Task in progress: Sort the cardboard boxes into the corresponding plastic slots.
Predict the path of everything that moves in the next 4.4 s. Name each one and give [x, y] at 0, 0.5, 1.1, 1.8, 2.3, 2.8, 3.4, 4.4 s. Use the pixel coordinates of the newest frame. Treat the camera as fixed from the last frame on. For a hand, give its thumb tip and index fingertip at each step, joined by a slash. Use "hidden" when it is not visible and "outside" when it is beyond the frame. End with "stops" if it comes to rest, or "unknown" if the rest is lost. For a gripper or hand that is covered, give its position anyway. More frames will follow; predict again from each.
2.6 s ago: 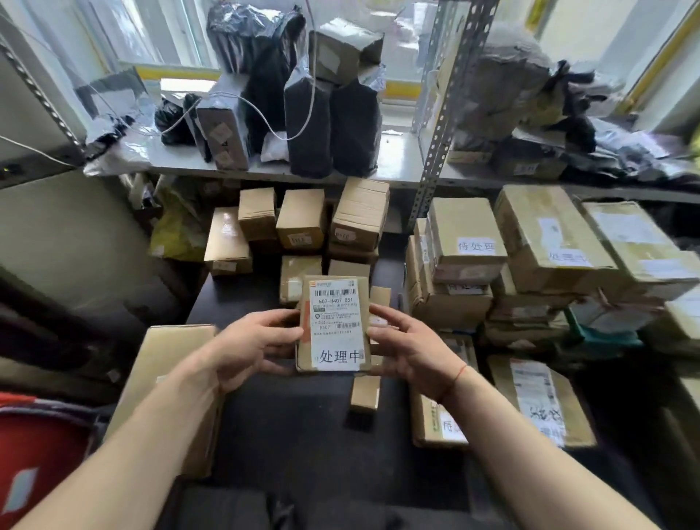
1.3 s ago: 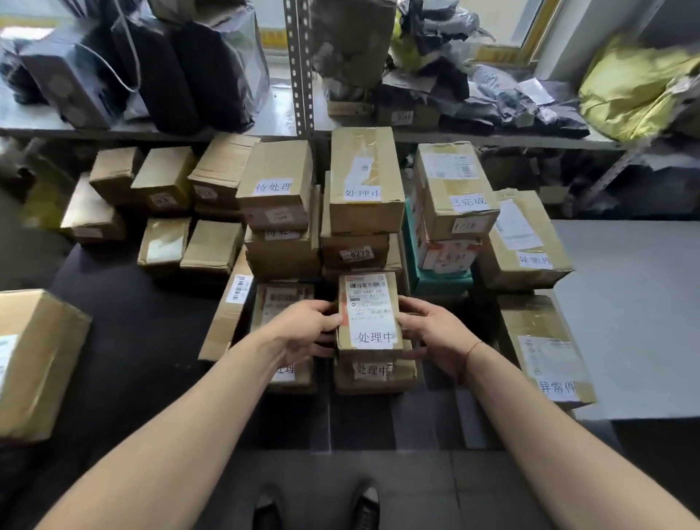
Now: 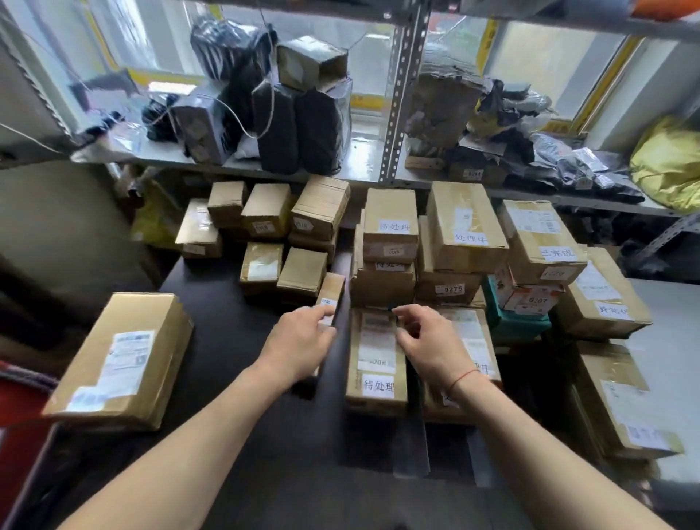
creased oblong cardboard box marked 已完成: [320, 205] [320, 205] [320, 205] [320, 197] [311, 201] [289, 225] [276, 227] [263, 238]
left hand: [331, 327]/[334, 309] [242, 305]/[242, 289] [251, 229]/[246, 214] [301, 211]/[299, 202] [278, 193]/[277, 186] [241, 176]/[259, 219] [240, 223]/[239, 215] [221, 227]/[228, 213]
right hand: [399, 328]/[394, 311] [301, 305]/[298, 291] [284, 230]/[289, 219] [306, 207]/[325, 191] [313, 202]/[322, 187] [301, 188]/[300, 209] [287, 233]/[297, 227] [280, 193]/[284, 198]

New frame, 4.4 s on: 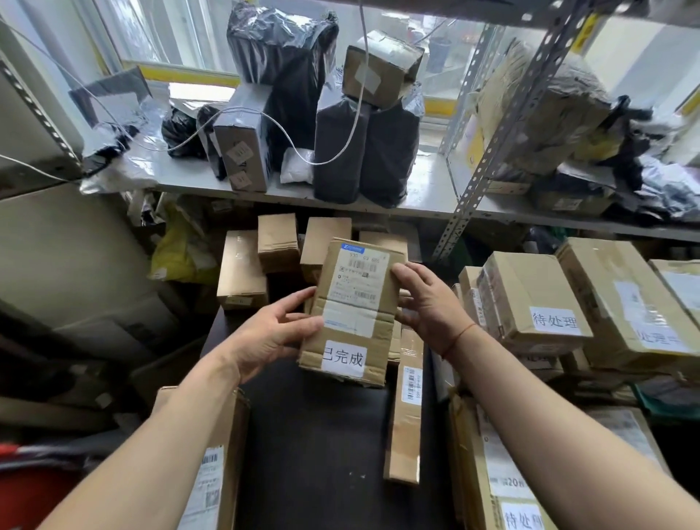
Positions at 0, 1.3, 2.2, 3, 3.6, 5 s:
creased oblong cardboard box marked 已完成: [352, 313] [408, 405] outside outside outside [686, 503]
left hand: [321, 322]/[316, 289] [380, 446]/[377, 399] outside outside outside outside/[693, 498]
right hand: [392, 268]/[388, 267] [473, 465]/[455, 419] outside outside outside outside

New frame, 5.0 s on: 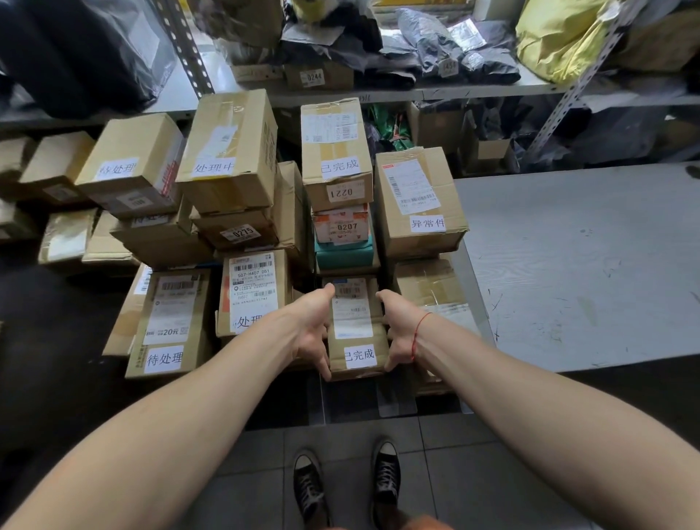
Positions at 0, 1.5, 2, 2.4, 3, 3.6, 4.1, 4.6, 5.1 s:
squarish cardboard box with white label marked 已完成: [108, 240] [108, 240] [108, 240] [108, 240] [108, 240] [105, 230] [27, 198] [3, 218] [2, 228]
left hand: [333, 286]/[346, 319] [234, 310]/[234, 289] outside/[7, 342] outside [13, 260]/[22, 245] [41, 251]/[52, 228] outside/[16, 208] outside outside
right hand: [372, 300]/[356, 320] [292, 283]/[287, 277] [53, 348]/[66, 345] outside/[8, 313] [46, 259]/[69, 249] [67, 253]/[116, 235] [8, 218]/[58, 203] [0, 222]/[50, 203] [10, 234]/[48, 220]

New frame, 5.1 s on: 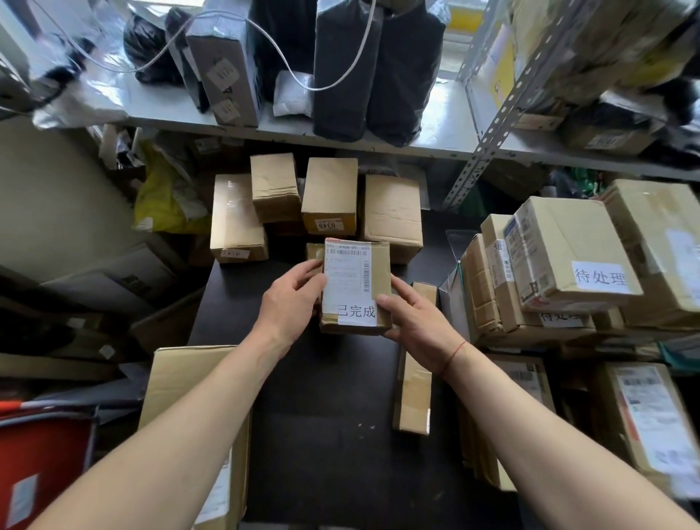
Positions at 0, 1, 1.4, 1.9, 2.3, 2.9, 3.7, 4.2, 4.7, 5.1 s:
squarish cardboard box with white label marked 已完成: [355, 286] [495, 408] [661, 447] outside outside [691, 418] [695, 414] stops
left hand: [322, 271]/[322, 256] [480, 422]/[480, 372] [689, 483]/[679, 413] outside outside outside/[693, 406] outside/[679, 452] [433, 472]/[414, 428] [334, 359]/[316, 327] [302, 297]/[291, 274]
right hand: [376, 299]/[378, 276] [576, 457]/[549, 386] outside outside outside outside outside [554, 480]/[539, 453] [410, 364]/[402, 336] [343, 305]/[346, 285]

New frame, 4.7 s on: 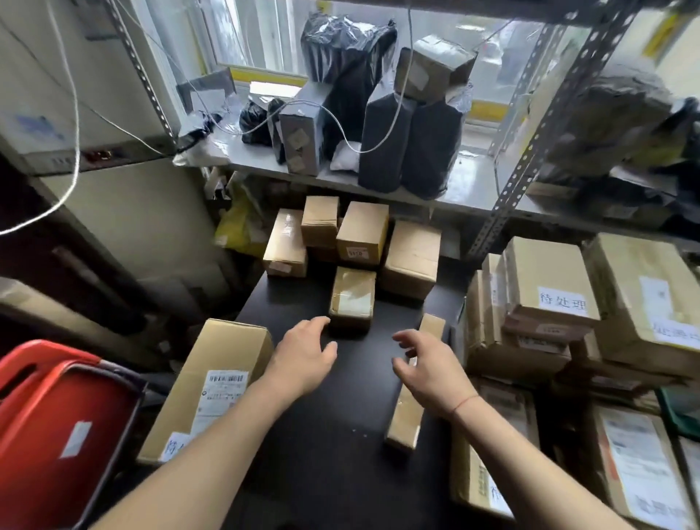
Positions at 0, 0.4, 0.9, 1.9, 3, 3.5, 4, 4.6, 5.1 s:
small taped cardboard box with blue-tab label marked 已完成: [353, 296] [353, 296] [351, 292] [340, 299] [372, 337] [455, 408] [694, 495] outside outside
left hand: [333, 341]/[326, 318] [322, 300]/[318, 284] [313, 297]/[318, 287] [328, 282]/[333, 278] [344, 346]/[353, 315] [435, 418]/[465, 402] outside outside outside
right hand: [394, 356]/[392, 335] [353, 312]/[360, 299] [326, 307]/[358, 292] [357, 303]/[360, 293] [398, 363]/[397, 330] [497, 460]/[481, 409] outside outside outside

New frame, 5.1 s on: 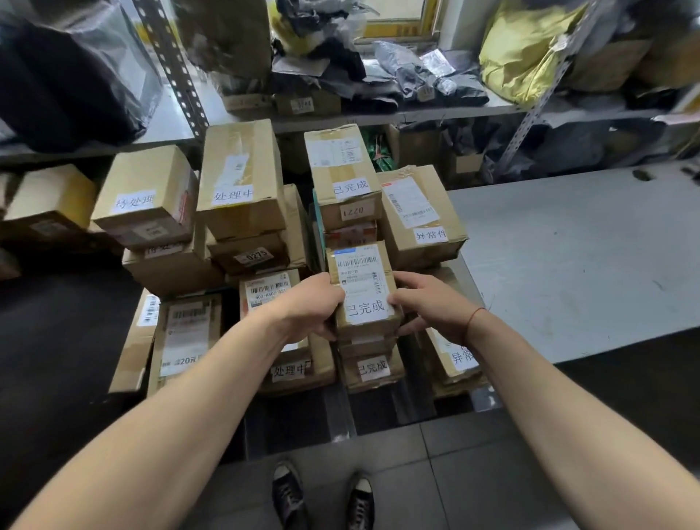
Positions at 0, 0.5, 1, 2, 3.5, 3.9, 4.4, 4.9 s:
large cardboard box marked 待处理: outside outside outside outside outside outside outside [25, 381]
left hand: [351, 295]/[369, 287] [350, 297]/[357, 290] [315, 287]/[319, 273] outside/[14, 327] outside outside outside outside
right hand: [387, 298]/[374, 280] [389, 299]/[387, 278] [370, 283]/[365, 267] [80, 335]/[78, 315] outside outside outside outside

